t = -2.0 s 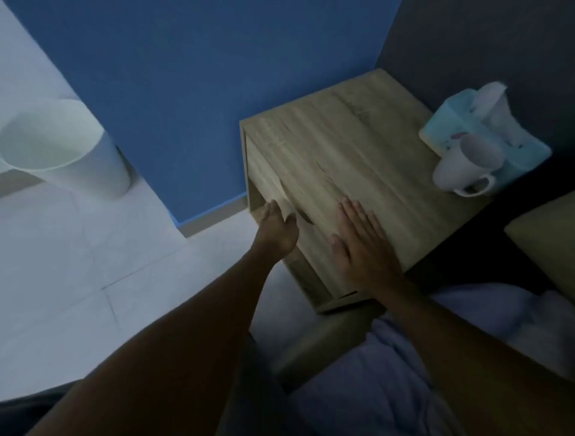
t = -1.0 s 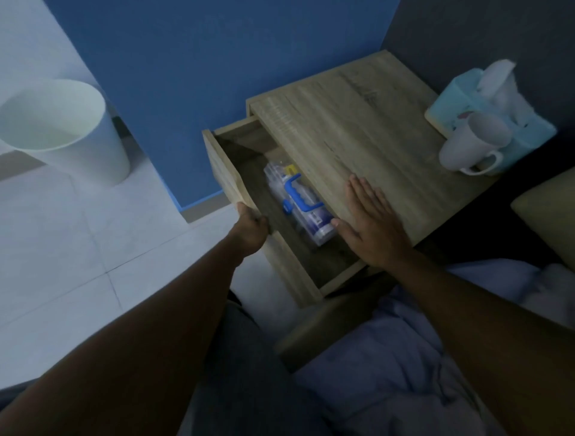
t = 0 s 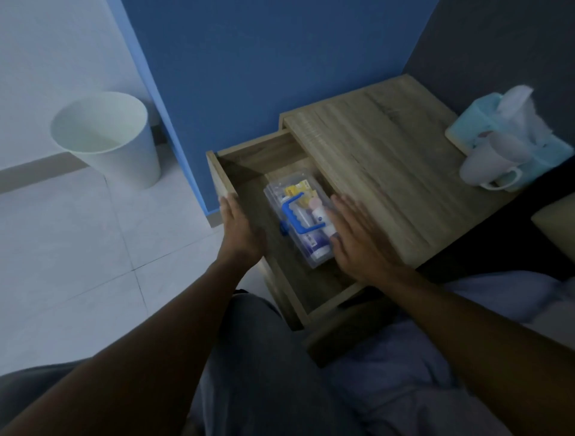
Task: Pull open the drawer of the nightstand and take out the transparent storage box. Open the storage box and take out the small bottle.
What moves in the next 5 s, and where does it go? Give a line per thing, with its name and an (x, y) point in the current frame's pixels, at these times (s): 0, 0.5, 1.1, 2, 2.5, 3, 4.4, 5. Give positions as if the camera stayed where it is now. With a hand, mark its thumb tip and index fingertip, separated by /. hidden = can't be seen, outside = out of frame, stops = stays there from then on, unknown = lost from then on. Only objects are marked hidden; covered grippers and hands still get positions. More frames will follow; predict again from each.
wooden nightstand drawer: (274, 229) (305, 235) stops
transparent storage box with blue handle: (304, 218) (306, 210) (298, 214) (338, 103) (338, 102) (335, 97) (346, 95) (345, 108)
left hand: (270, 227)/(234, 189) (291, 194)/(275, 171) (278, 199)/(264, 183) (299, 68)/(281, 60) (314, 73)/(299, 66) (324, 87)/(311, 100) (337, 118)/(322, 93) (333, 122)/(320, 100)
right hand: (333, 238)/(331, 207) (315, 226)/(347, 210) (313, 226)/(341, 215) (370, 116)/(388, 104) (371, 117)/(389, 101) (355, 110)/(385, 93) (421, 56)/(417, 52) (415, 117)/(441, 98)

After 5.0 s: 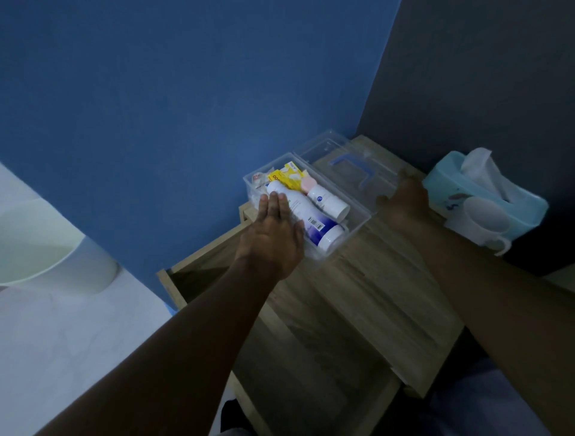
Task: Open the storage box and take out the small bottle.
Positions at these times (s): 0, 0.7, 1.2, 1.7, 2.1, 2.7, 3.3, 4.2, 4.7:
small clear bottle: (308, 185) (305, 182) (302, 179) (344, 179) (396, 216) (415, 250) (407, 257) (403, 261) (392, 272)
round pink bottle cap: (308, 183) (305, 178) (302, 175) (343, 176) (401, 211) (427, 248) (422, 258) (448, 265) (425, 295)
left hand: (299, 222)/(279, 195) (300, 222)/(280, 195) (300, 223)/(279, 196) (311, 185)/(320, 187) (374, 214)/(404, 218) (391, 241)/(423, 250) (387, 246)/(413, 255) (414, 272)/(401, 250) (401, 277)/(393, 261)
right hand: (383, 195)/(404, 170) (303, 192)/(309, 177) (302, 186)/(303, 174) (341, 188)/(335, 163) (400, 212)/(382, 189) (433, 261)/(405, 227) (412, 245)/(400, 215) (436, 274)/(450, 268) (420, 302)/(434, 275)

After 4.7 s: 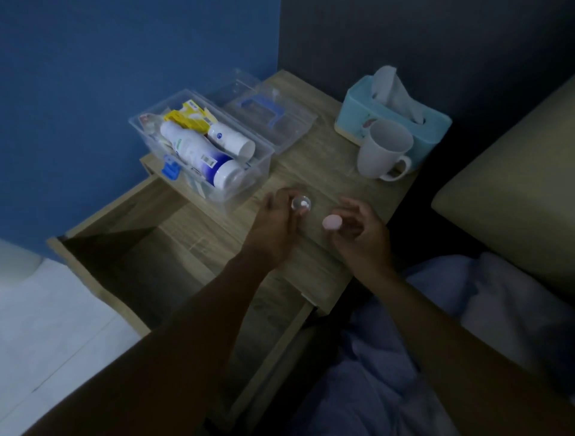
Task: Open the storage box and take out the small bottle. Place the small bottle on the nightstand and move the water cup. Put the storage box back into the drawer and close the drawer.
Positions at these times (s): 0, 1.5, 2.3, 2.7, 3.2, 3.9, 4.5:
white mug: (385, 150) (379, 144) (372, 149) (345, 164) (342, 175) (319, 177) (319, 177)
left hand: (305, 208)/(301, 195) (287, 248)/(269, 211) (287, 246)/(269, 209) (287, 247)/(268, 210) (287, 246)/(268, 210) (175, 203)/(149, 145) (175, 193)/(163, 136)
right hand: (328, 230)/(339, 202) (363, 165)/(393, 119) (351, 154)/(392, 123) (328, 176)/(360, 133) (324, 191)/(358, 146) (257, 125)/(298, 128) (303, 36)/(284, 75)

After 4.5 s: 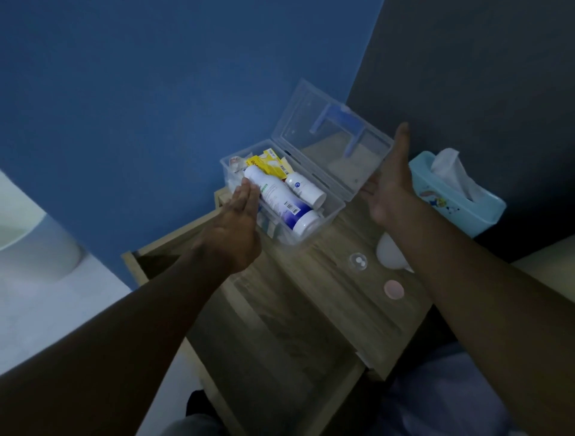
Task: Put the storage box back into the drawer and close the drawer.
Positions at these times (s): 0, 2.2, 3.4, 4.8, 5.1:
transparent storage box with blue handle: (283, 191) (281, 186) (254, 229) (252, 310) (248, 313)
left hand: (252, 231)/(253, 180) (267, 237)/(248, 191) (207, 191)/(186, 179) (219, 290)/(208, 266) (202, 303)/(193, 259)
right hand: (401, 123)/(367, 146) (291, 232)/(297, 205) (303, 231)/(313, 227) (291, 330)/(319, 313) (302, 339)/(298, 325)

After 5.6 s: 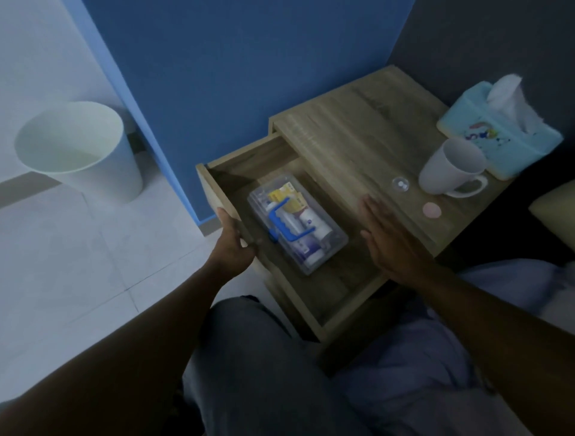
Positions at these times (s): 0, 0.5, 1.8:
wooden nightstand drawer: (279, 243) (304, 222) (327, 208)
left hand: (265, 242)/(222, 200) (297, 215)/(261, 180) (326, 191)/(306, 163)

